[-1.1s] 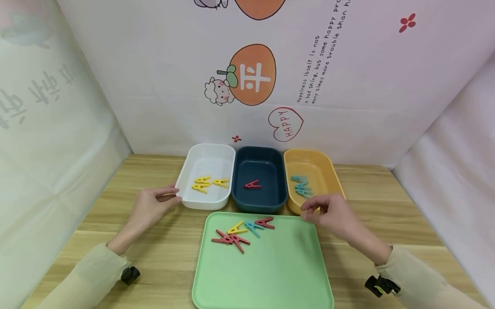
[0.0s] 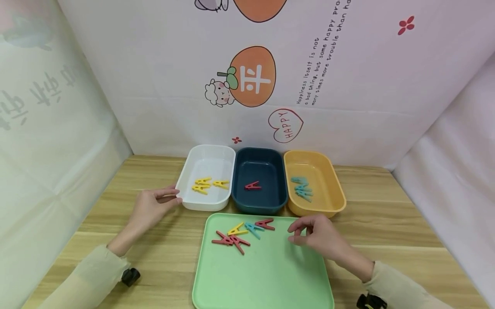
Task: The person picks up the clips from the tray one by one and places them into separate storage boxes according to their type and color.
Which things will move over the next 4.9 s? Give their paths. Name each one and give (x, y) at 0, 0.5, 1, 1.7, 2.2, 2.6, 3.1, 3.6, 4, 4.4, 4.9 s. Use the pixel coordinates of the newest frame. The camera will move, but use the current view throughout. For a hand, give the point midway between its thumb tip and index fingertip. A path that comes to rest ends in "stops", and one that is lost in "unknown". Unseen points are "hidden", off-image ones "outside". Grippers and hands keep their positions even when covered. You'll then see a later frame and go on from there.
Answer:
red clothespin: (265, 224) (265, 224) (265, 224) (265, 224) (269, 226) (268, 225) (270, 229) (272, 230) (274, 231) stops
right hand: (293, 236) (285, 232) (282, 231) (278, 232) (281, 234) (278, 228) (281, 232) (281, 235) (282, 236) (283, 237) (285, 235)

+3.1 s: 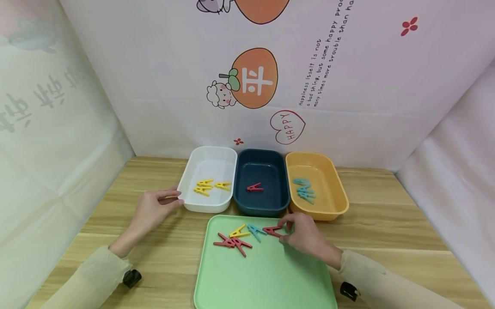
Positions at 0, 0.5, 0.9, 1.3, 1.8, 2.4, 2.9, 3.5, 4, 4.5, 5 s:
red clothespin: (272, 231) (273, 232) (275, 233) (276, 234) (279, 233) (281, 232) (281, 231) (282, 232) (284, 228) (285, 216) (284, 204)
right hand: (283, 234) (283, 237) (284, 238) (285, 239) (287, 237) (290, 234) (290, 232) (291, 233) (294, 229) (295, 218) (294, 205)

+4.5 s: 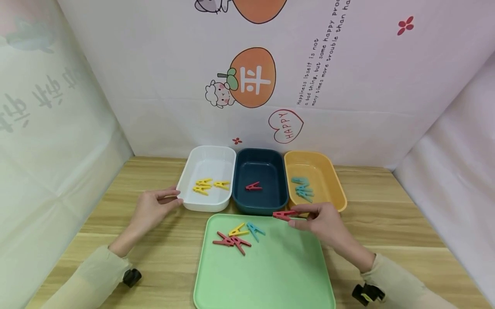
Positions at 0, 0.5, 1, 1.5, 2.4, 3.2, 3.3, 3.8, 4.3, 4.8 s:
red clothespin: (284, 215) (283, 202) (280, 190) (274, 182) (259, 177) (254, 173) (254, 174) (253, 179) stops
right hand: (294, 216) (292, 203) (290, 191) (283, 182) (268, 176) (261, 172) (261, 172) (259, 172) (257, 174) (261, 187)

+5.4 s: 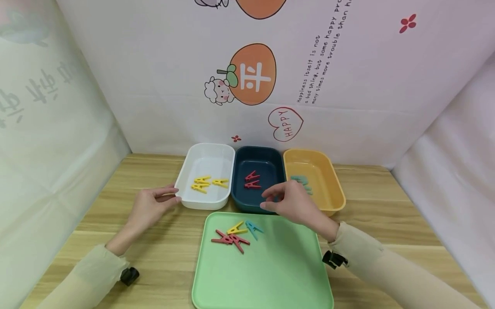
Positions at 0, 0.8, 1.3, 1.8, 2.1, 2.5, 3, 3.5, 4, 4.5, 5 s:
blue clothespin: (253, 227) (253, 227) (253, 227) (254, 228) (256, 229) (261, 232) (263, 234) (267, 236) (266, 236) (267, 230) (278, 218)
right hand: (267, 202) (271, 230) (262, 234) (257, 233) (260, 235) (267, 238) (272, 240) (275, 238) (274, 236) (277, 230) (288, 218)

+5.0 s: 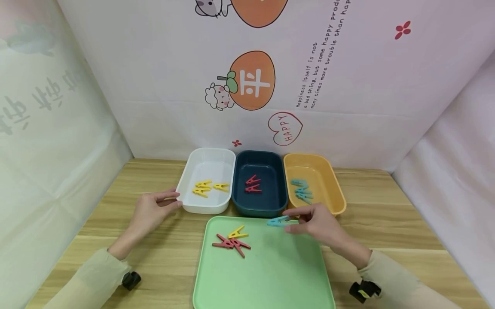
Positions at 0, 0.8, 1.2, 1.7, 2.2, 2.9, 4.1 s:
blue clothespin: (278, 221) (306, 187) (307, 179) (302, 178) (300, 179) stops
right hand: (289, 221) (316, 187) (317, 179) (312, 177) (309, 177) (311, 182) (305, 210)

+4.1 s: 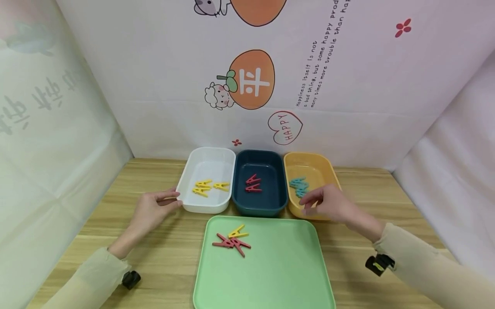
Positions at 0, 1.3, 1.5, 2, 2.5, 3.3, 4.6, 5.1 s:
yellow clothespin: (237, 233) (237, 233) (237, 233) (238, 234) (250, 237) (255, 238) (262, 243) (265, 241)
right hand: (305, 210) (253, 231) (248, 232) (247, 236) (258, 239) (265, 240) (272, 245) (275, 241)

